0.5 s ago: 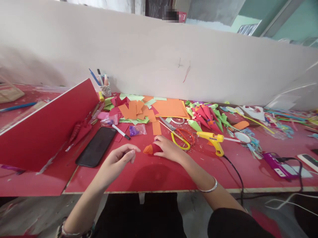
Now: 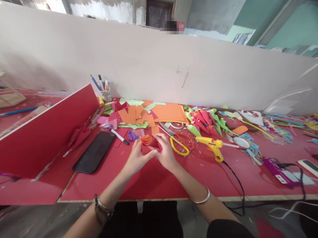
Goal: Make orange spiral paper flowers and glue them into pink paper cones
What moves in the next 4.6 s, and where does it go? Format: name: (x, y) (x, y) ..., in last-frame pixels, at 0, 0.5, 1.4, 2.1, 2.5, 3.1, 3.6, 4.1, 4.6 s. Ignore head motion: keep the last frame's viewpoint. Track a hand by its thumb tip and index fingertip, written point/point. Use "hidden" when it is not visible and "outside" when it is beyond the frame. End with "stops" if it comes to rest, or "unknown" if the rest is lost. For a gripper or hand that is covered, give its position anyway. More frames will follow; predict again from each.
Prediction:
pink paper cone with orange spiral flower: (146, 143) (144, 130) (146, 138) (149, 139) (149, 140) (150, 140) (150, 140) (148, 139) (147, 139)
small purple bead: hidden hidden hidden (161, 137) (160, 137) (159, 137) (158, 138) (156, 136) (142, 127)
left hand: (154, 150)/(150, 140) (149, 131)/(147, 129) (149, 140)/(147, 137) (149, 141)/(148, 137) (148, 141)/(147, 138) (148, 141)/(147, 139) (147, 141)/(147, 139) (150, 142)/(148, 141) (153, 143)/(151, 144)
right hand: (150, 147)/(151, 137) (163, 132)/(162, 130) (163, 135)/(163, 131) (161, 139)/(160, 135) (161, 140)/(159, 134) (159, 141)/(157, 135) (160, 139)/(157, 136) (161, 139)/(157, 133) (153, 146)/(151, 141)

